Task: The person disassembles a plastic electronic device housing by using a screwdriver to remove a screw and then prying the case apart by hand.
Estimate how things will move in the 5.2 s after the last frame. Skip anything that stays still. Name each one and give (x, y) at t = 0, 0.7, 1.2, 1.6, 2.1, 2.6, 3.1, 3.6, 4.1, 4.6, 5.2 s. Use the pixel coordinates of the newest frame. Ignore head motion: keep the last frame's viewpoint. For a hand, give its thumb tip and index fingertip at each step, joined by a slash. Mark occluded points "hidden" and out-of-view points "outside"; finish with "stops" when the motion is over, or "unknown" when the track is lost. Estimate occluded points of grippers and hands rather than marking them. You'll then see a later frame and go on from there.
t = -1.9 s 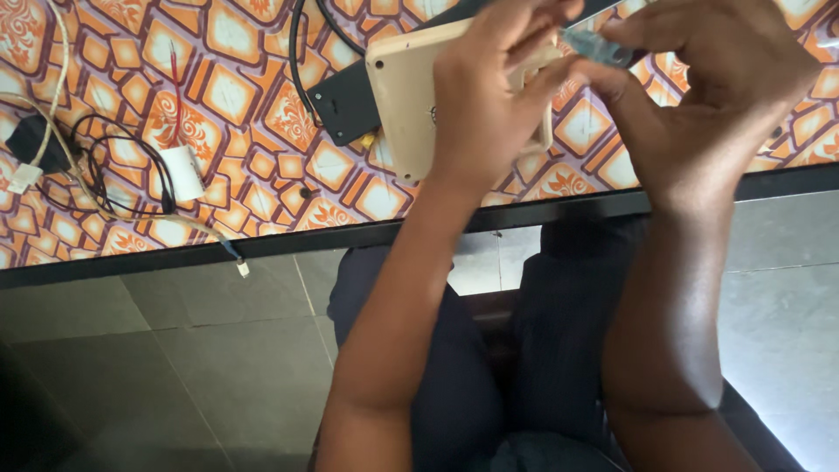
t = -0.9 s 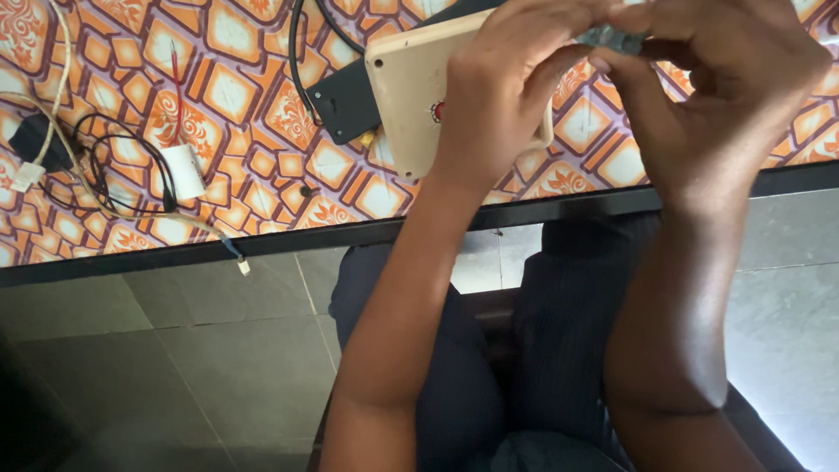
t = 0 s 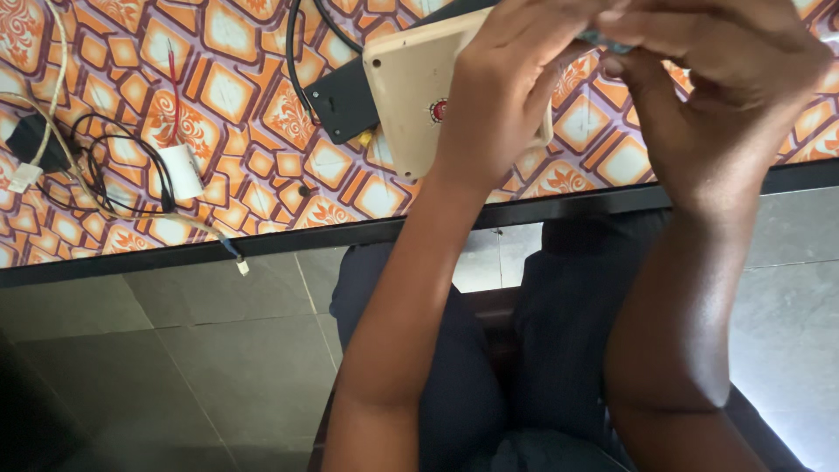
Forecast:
screwdriver with translucent blue handle: (600, 39) (600, 39) (607, 35) (607, 32) (605, 46) (623, 14) (625, 31) (595, 25) (601, 30) (592, 38) (610, 32)
left hand: (565, 50)/outside (577, 63)/outside (573, 52)/(592, 2) (586, 61)/(576, 8) (573, 53)/(587, 14) (585, 51)/(575, 4) (588, 48)/(582, 21) (578, 39)/outside (580, 48)/(573, 8) (576, 49)/(578, 12) (577, 55)/(587, 16)
right hand: (622, 63)/(621, 30) (592, 76)/(641, 53) (603, 68)/(640, 34) (619, 69)/(651, 45) (616, 50)/(630, 36) (651, 49)/(666, 36) (609, 56)/(648, 65) (637, 55)/(626, 25) (615, 71)/(636, 47) (624, 70)/(632, 48) (604, 76)/(629, 54)

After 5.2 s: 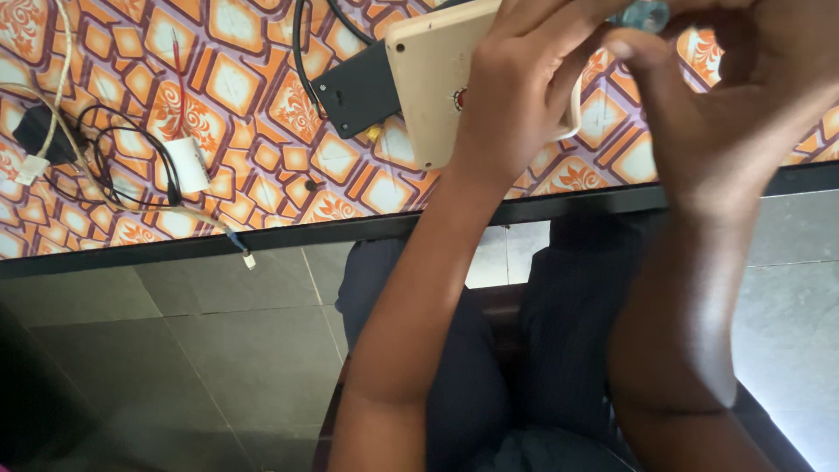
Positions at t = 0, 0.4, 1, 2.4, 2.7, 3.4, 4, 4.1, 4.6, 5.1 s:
screwdriver with translucent blue handle: (640, 16) (630, 8) (654, 9) (636, 17) (630, 34) (640, 11) (642, 33) (642, 46) (647, 11) (634, 26)
left hand: (601, 41)/outside (592, 48)/outside (582, 53)/outside (602, 40)/outside (609, 41)/outside (633, 44)/outside (611, 28)/outside (611, 32)/(614, 1) (631, 36)/outside (605, 25)/outside
right hand: (631, 63)/(660, 40) (665, 52)/(685, 15) (664, 30)/(694, 13) (635, 55)/(679, 27) (619, 78)/(675, 44) (650, 65)/(697, 40) (611, 69)/(664, 31) (634, 79)/(650, 39) (650, 51)/(686, 47) (639, 79)/(676, 52)

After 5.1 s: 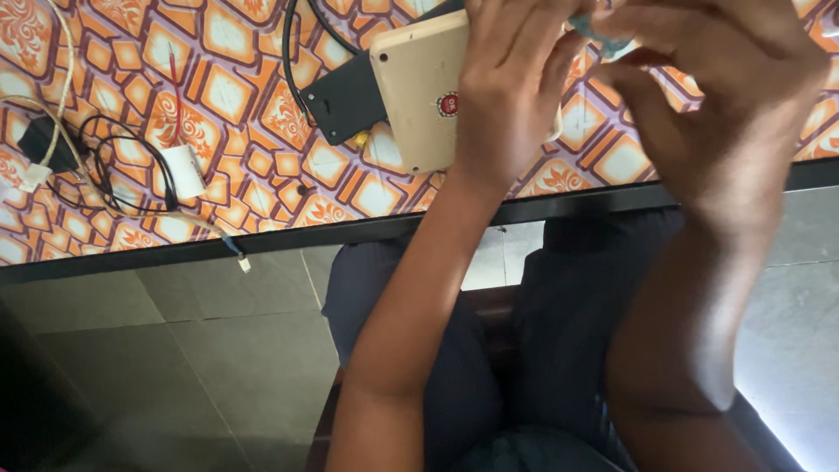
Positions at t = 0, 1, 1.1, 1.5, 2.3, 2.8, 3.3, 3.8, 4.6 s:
left hand: (578, 33)/outside (585, 36)/outside (580, 42)/(577, 9) (594, 42)/outside (588, 49)/(580, 19) (601, 49)/(588, 2) (593, 55)/(593, 11) (603, 50)/outside (596, 50)/outside
right hand: (609, 84)/(640, 57) (620, 76)/(648, 50) (627, 66)/(638, 43) (602, 35)/(635, 11) (604, 77)/(620, 25) (589, 55)/(626, 35) (562, 108)/(616, 45) (613, 73)/(652, 45) (623, 71)/(634, 45)

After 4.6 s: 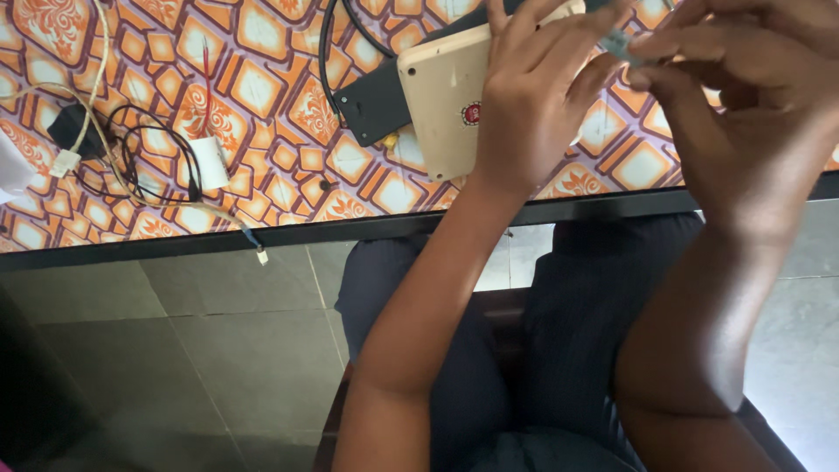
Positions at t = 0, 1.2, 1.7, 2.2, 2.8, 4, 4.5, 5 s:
screwdriver with translucent blue handle: (621, 47) (647, 33) (635, 47) (635, 37) (632, 54) (630, 48) (614, 70) (638, 34)
left hand: (621, 62)/(621, 7) (636, 62)/(627, 2) (627, 57)/(609, 30) (626, 66)/outside (636, 67)/(633, 25) (598, 77)/(605, 11) (595, 71)/(606, 31) (546, 58)/(562, 2)
right hand: (648, 83)/(661, 58) (667, 79)/(692, 63) (646, 86)/(667, 67) (652, 86)/(654, 52) (635, 78)/(665, 63) (635, 71)/(677, 69) (599, 93)/(626, 66) (661, 66)/(692, 61)

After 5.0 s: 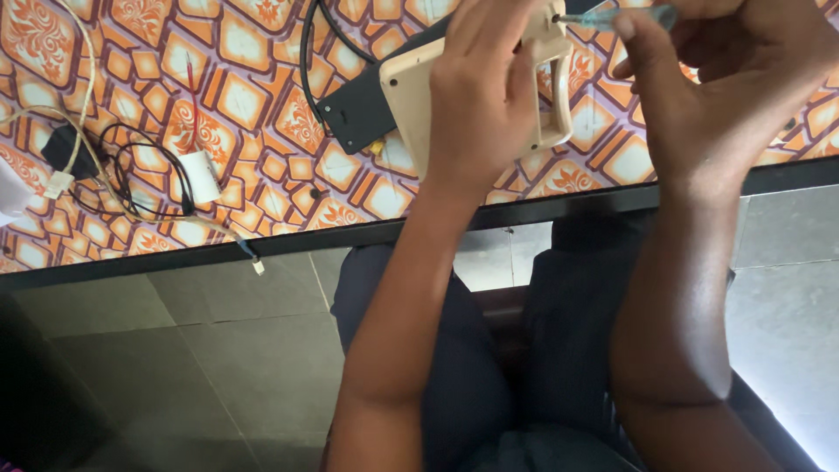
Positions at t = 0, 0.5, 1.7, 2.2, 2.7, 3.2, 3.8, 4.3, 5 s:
beige plastic device housing: (469, 100) (463, 101) (464, 106) (457, 96) (458, 96) (455, 98) (457, 98) (458, 99) (498, 88)
screwdriver with translucent blue handle: (613, 20) (647, 8) (598, 69) (574, 48) (600, 12) (605, 37) (603, 14) (607, 36) (612, 62)
left hand: (525, 50)/outside (546, 63)/outside (569, 59)/(576, 19) (555, 53)/(567, 8) (566, 44)/outside (569, 43)/(580, 6) (522, 44)/(543, 2) (515, 58)/(543, 14) (523, 83)/(488, 26)
right hand: (639, 51)/(670, 43) outside (581, 35)/(614, 59) (598, 62)/(599, 40) (649, 22)/(655, 20) (604, 44)/(616, 26) (629, 58)/(652, 39) (680, 8)/(694, 8) (560, 41)/(578, 25)

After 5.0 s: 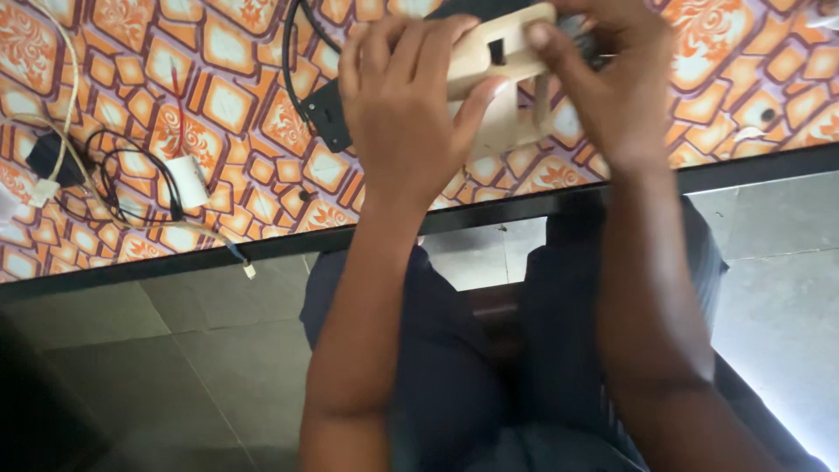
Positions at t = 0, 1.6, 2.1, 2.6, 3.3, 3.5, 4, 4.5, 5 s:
beige plastic device housing: (480, 85) (466, 106) (478, 129) (488, 133) (509, 114) (511, 119) (526, 131) (517, 118) (462, 75)
screwdriver with translucent blue handle: (593, 55) hidden hidden hidden (614, 54) (639, 37) (702, 8) (686, 46) (666, 91)
left hand: (503, 79)/(465, 24) (417, 72)/(414, 61) (439, 97)/(435, 71) (451, 101)/(438, 59) (459, 91)/(425, 34) (470, 110)/(458, 51) (491, 155)/(489, 74) (483, 125)/(459, 49) (373, 99)/(334, 40)

